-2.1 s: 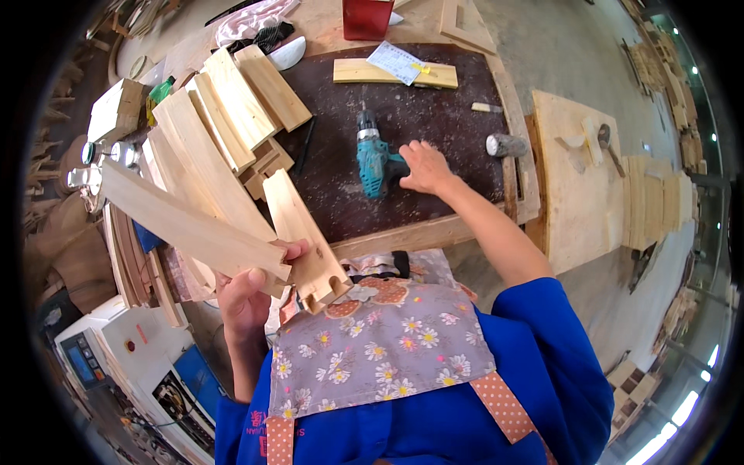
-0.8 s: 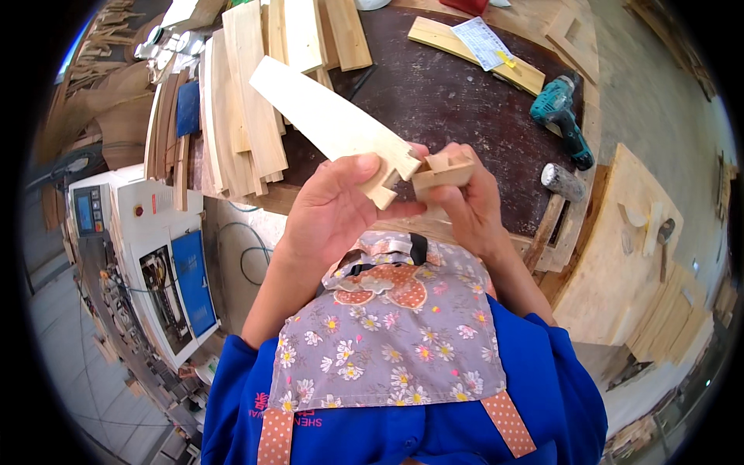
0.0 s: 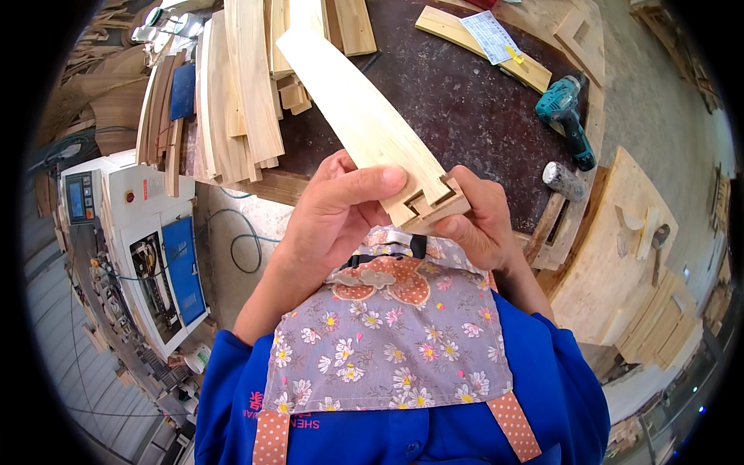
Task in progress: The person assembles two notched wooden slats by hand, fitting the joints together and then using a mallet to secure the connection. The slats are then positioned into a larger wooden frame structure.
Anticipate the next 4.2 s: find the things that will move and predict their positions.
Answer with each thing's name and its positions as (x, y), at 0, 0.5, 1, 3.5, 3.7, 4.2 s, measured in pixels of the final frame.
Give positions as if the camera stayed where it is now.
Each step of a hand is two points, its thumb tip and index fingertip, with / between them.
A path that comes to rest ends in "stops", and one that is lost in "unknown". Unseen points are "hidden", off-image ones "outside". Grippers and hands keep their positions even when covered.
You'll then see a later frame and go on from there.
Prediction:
long notched wooden slat: (366, 122) (387, 121) (381, 117) (421, 179) (395, 192) (386, 221)
short notched wooden slat: (442, 212) (444, 217) (439, 210) (503, 213) (490, 224) (475, 228)
left hand: (391, 165)/(416, 151) (402, 172)/(425, 156) (402, 176)/(418, 160) (413, 203)/(443, 136) (391, 206)/(414, 161) (377, 236)/(383, 200)
right hand: (436, 225)/(433, 199) (437, 232)/(439, 204) (428, 229)/(431, 198) (471, 230)/(467, 186) (458, 261)/(460, 177) (443, 234)/(458, 205)

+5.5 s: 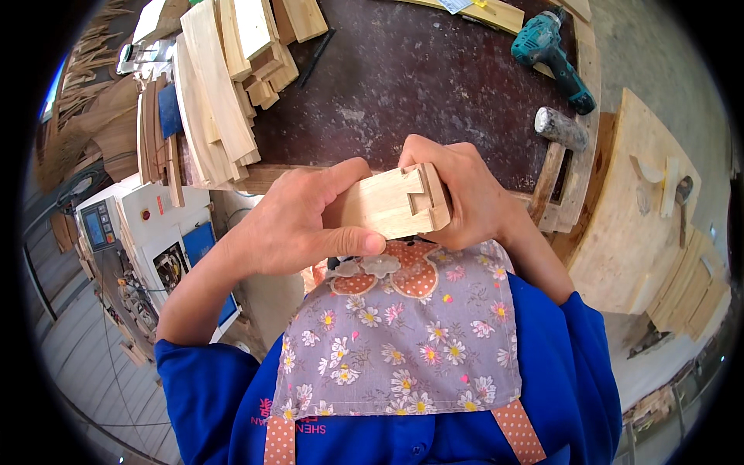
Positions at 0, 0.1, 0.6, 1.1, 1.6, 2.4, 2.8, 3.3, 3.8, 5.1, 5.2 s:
long notched wooden slat: (343, 209) (344, 214) (351, 221) (346, 211) (381, 217) (400, 203) (424, 194) (438, 195) (436, 171) (458, 200) (444, 195)
short notched wooden slat: (437, 198) (437, 200) (445, 222) (448, 206) (478, 206) (494, 205) (507, 204) (511, 207) (507, 183) (514, 207) (514, 209)
mallet with wooden handle: (557, 148) (557, 148) (557, 148) (557, 148) (557, 148) (556, 147) (652, 172) (685, 216) hidden (591, 190) (667, 193)
left hand: (390, 249)/(358, 202) (391, 249)/(366, 200) (390, 235)/(375, 214) (403, 222)/(398, 182) (438, 231)/(425, 196) (458, 219)/(424, 200) (460, 213)/(435, 198) (460, 214)/(441, 196) (451, 191)/(432, 171) (462, 218)/(435, 209) (459, 212)/(432, 205)
right hand: (408, 218)/(412, 179) (409, 222)/(412, 181) (415, 232)/(419, 198) (426, 247)/(411, 174) (473, 241)/(439, 179) (539, 181)/(550, 173) (628, 253)/(651, 214) (650, 295)/(681, 268) (664, 305)/(691, 286) (622, 271)/(638, 245) (633, 281)/(657, 256)

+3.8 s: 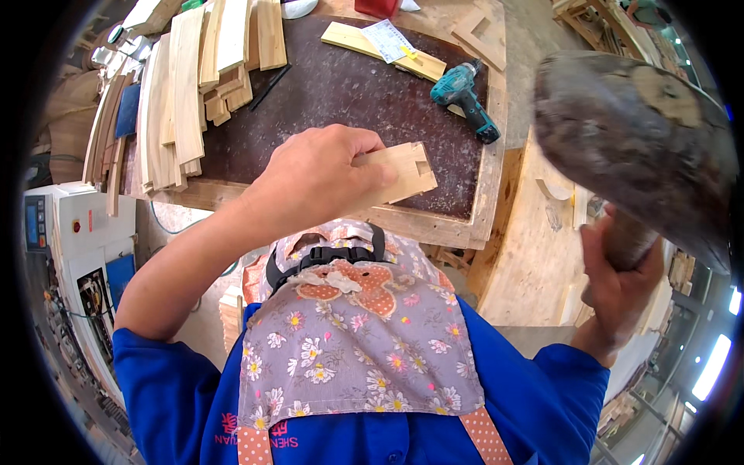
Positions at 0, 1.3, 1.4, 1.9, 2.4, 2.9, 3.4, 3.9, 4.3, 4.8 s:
long notched wooden slat: (370, 160) (386, 184) (374, 181) (385, 181) (369, 181) (371, 176) (321, 219) (303, 171) (311, 146) (339, 101)
short notched wooden slat: (425, 167) (432, 187) (432, 188) (429, 185) (426, 182) (428, 183) (403, 189) (392, 148) (406, 191) (411, 191)
mallet with wooden handle: (637, 169) (493, 168) (553, 151) (484, 203) (542, 145) (530, 159) (475, 162) (487, 103) (453, 99) (489, 93)
left hand: (381, 172)/(365, 165) (390, 196)/(366, 196) (388, 192)/(364, 193) (389, 185)/(357, 186) (380, 186)/(355, 188) (376, 186)/(365, 182) (355, 194)/(379, 168) (334, 166)/(362, 141) (339, 149)/(372, 149) (284, 82)/(320, 106)
right hand: (579, 229)/(598, 205) (535, 227)/(541, 197) (546, 227)/(558, 197) (524, 253)/(532, 220) (554, 218)/(566, 189) (534, 221)/(539, 188) (470, 216)/(475, 199) (443, 182)/(453, 166) (408, 206)/(418, 162) (427, 186)/(440, 159)

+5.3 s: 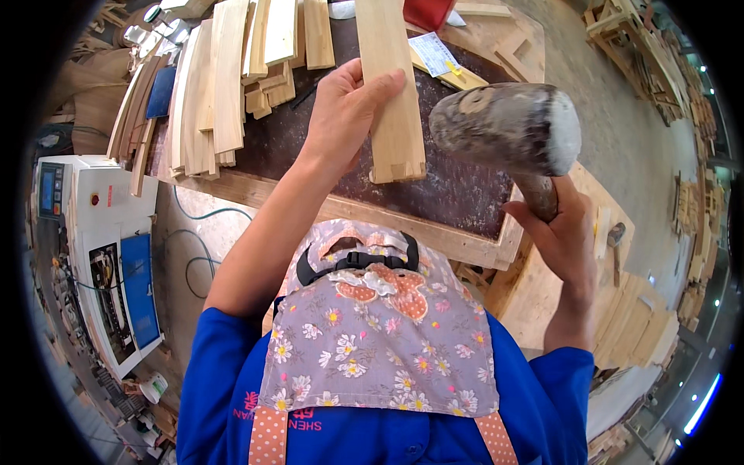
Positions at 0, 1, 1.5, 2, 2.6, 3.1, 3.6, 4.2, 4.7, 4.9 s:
long notched wooden slat: (386, 64) (388, 64) (321, 84) (339, 75) (376, 102) (402, 89) (397, 70) (371, 80) (413, 77) (401, 75)
short notched wooden slat: (395, 180) (377, 180) (372, 175) (401, 198) (402, 221) (442, 214) (433, 207) (440, 214) (381, 201) (377, 200)
mallet with wooden handle: (511, 142) (470, 164) (472, 174) (537, 268) stops
left hand: (399, 70)/(399, 73) (400, 75)/(401, 74) (304, 64)/(336, 71) (318, 65)/(357, 78) (364, 87)/(393, 103) (404, 102)/(417, 94) (455, 176)/(424, 75) (454, 167)/(430, 80) (362, 92)/(388, 92) (352, 92)/(375, 95)
right hand: (509, 208)/(527, 174) (512, 223)/(520, 184) (488, 206)/(500, 193) (505, 168)/(502, 159) (405, 162)/(362, 182) (478, 184)/(407, 160) (503, 186)/(446, 125) (515, 174)/(439, 130) (412, 172)/(402, 170) (404, 165)/(398, 164)

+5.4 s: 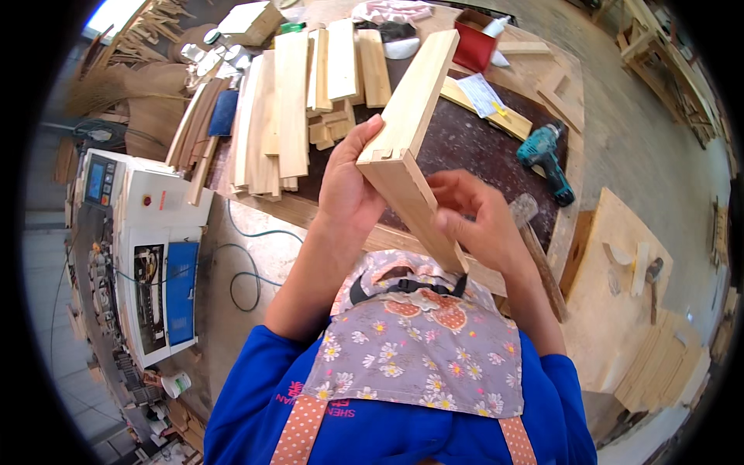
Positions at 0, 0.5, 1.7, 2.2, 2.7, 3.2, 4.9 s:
long notched wooden slat: (413, 95) (359, 108) (382, 112) (330, 202) (335, 223) (345, 218) (411, 264)
short notched wooden slat: (418, 212) (384, 201) (434, 187) (446, 154) (457, 147) (462, 154) (486, 268)
left hand: (368, 123)/(393, 119) (324, 141)/(350, 130) (397, 181)/(392, 141) (398, 234)/(393, 198) (411, 251)/(412, 224) (415, 249)/(411, 219) (447, 231)/(403, 242)
right hand: (433, 214)/(430, 195) (406, 243)/(404, 227) (523, 233)/(536, 219) (449, 223)/(430, 209) (450, 231)/(437, 206) (452, 241)/(443, 205) (458, 271)/(472, 248)

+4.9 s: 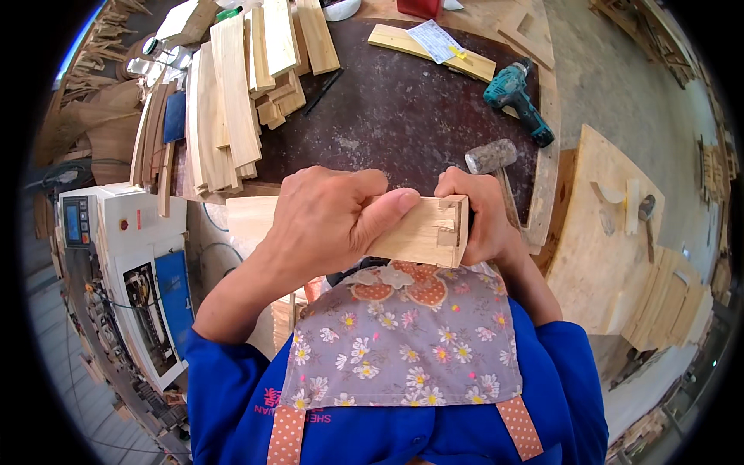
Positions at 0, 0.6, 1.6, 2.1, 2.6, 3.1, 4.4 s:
long notched wooden slat: (372, 238) (371, 245) (276, 192) (367, 152) (357, 149) (355, 147) (366, 109)
short notched wooden slat: (463, 227) (467, 231) (462, 243) (475, 211) (462, 214) (457, 210) (445, 222)
left hand: (406, 194)/(360, 213) (418, 205)/(359, 219) (417, 268)/(426, 233) (352, 161)/(384, 142) (390, 182)/(397, 162) (401, 181)/(401, 164) (431, 165)/(394, 123)
right hand: (431, 234)/(443, 207) (439, 237)/(450, 212) (444, 242)/(452, 221) (467, 202)/(467, 193) (453, 211)/(459, 195) (442, 208)/(452, 193) (458, 198)/(438, 191)

